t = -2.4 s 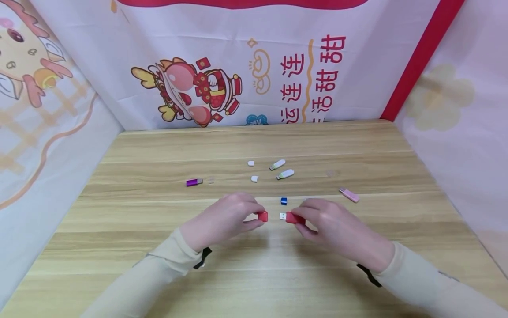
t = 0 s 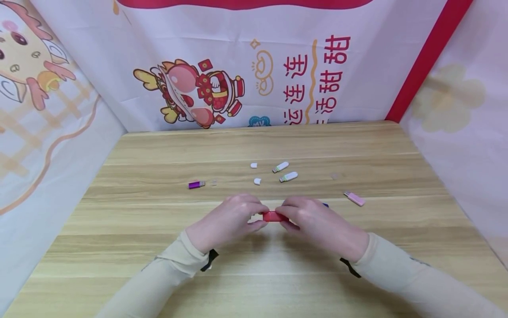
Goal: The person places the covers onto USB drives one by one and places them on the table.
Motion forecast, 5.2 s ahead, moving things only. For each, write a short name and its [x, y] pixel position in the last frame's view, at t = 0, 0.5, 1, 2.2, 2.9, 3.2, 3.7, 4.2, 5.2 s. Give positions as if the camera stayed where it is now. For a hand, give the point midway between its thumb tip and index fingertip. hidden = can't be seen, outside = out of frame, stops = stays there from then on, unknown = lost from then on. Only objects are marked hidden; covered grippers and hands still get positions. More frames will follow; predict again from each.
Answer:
red USB drive: [277, 216] [276, 217] [276, 218] [274, 219] [266, 207] [266, 204] [267, 207] stops
red USB cap: [266, 216] [265, 217] [266, 218] [265, 219] [258, 208] [259, 206] [261, 208] stops
left hand: [265, 221] [265, 221] [266, 222] [266, 224] [260, 211] [259, 208] [259, 210] [259, 212] [253, 185]
right hand: [275, 220] [273, 221] [273, 222] [271, 224] [260, 211] [260, 208] [262, 209] [264, 210] [271, 177]

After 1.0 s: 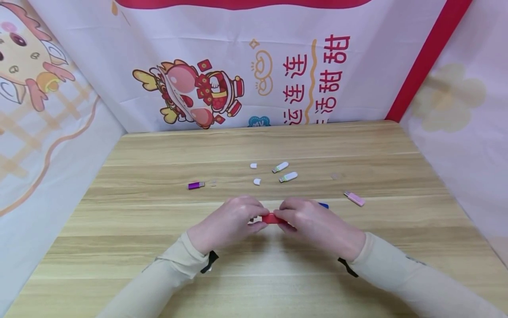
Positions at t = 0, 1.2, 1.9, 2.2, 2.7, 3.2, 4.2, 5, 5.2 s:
red USB drive: [275, 218] [274, 220] [266, 207] [265, 205] [266, 207] stops
red USB cap: [265, 218] [264, 220] [258, 209] [258, 206] [261, 208] stops
left hand: [266, 222] [265, 225] [259, 212] [258, 209] [258, 211] [258, 212] [253, 185] [250, 165] [252, 166]
right hand: [272, 223] [270, 224] [259, 212] [259, 209] [262, 210] [263, 211] [271, 178] [282, 161] [279, 163]

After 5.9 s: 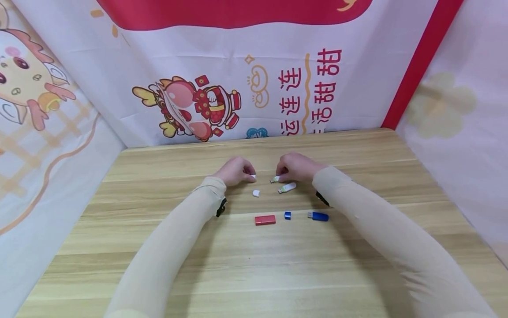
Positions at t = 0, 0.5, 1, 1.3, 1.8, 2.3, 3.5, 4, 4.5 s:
white USB drive: [278, 178] [279, 176] [283, 175] [283, 183] [286, 202] [286, 217] [285, 226] [284, 227] [282, 229]
white USB cap: [253, 178] [253, 175] [255, 177] [260, 185] [264, 204] [267, 218] [271, 226] [273, 229] [273, 230]
left hand: [251, 179] [251, 177] [255, 179] [260, 186] [265, 204] [266, 217] [270, 225] stops
right hand: [273, 179] [275, 178] [279, 177] [278, 186] [281, 204] [282, 218] [281, 227] stops

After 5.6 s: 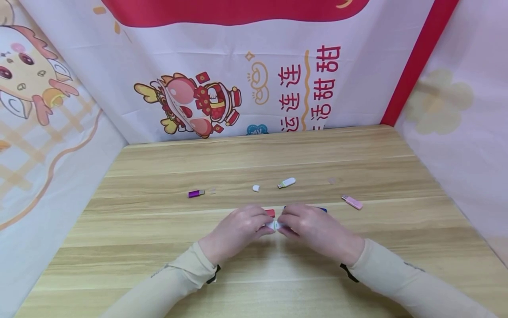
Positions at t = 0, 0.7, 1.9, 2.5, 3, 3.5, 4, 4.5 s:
white USB drive: [278, 225] [275, 234] [264, 226] [264, 227] stops
white USB cap: [271, 225] [269, 234] [259, 226] stops
left hand: [270, 226] [267, 235] [255, 229] [254, 229] [255, 229] [253, 216] [249, 190] [252, 184]
right hand: [276, 226] [271, 236] [261, 228] [261, 228] [261, 228] [264, 216] [277, 185] [286, 178]

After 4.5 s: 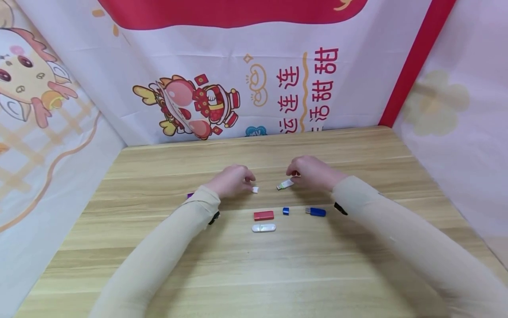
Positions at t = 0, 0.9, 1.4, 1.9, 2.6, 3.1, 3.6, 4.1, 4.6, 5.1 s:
white USB drive: [286, 184] [284, 185] [285, 185] [291, 184] [297, 182] [297, 190] [295, 200] [292, 212] [289, 222] [286, 229]
white USB cap: [255, 190] [261, 184] [261, 182] [259, 182] [258, 188] [259, 199] [260, 207] [263, 219] [266, 231] [265, 235]
left hand: [251, 186] [260, 186] [260, 184] [258, 184] [260, 190] [260, 200] [261, 209] [263, 219] [267, 231] [264, 233]
right hand: [285, 180] [279, 185] [280, 186] [286, 186] [292, 186] [291, 194] [289, 205] [288, 214] [286, 223] [283, 228]

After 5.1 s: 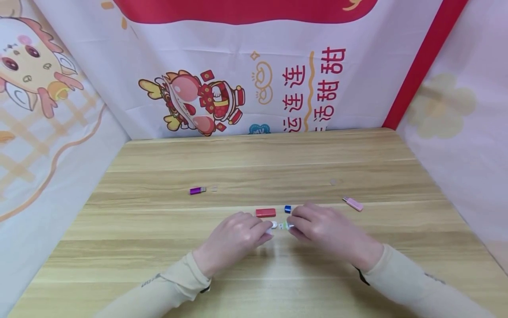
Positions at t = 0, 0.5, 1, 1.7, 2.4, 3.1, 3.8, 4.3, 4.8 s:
white USB drive: [290, 226] [285, 234] [284, 233] [282, 231] [280, 231] [279, 229] [270, 241] [267, 237] [267, 236]
white USB cap: [269, 231] [271, 234] [271, 234] [271, 232] [272, 231] [269, 230] [264, 241] [263, 237] [262, 236]
left hand: [267, 230] [268, 232] [268, 233] [269, 232] [272, 232] [269, 231] [263, 244] [256, 238] [257, 237]
right hand: [287, 225] [281, 235] [279, 235] [278, 233] [276, 232] [277, 232] [268, 243] [264, 239] [263, 238]

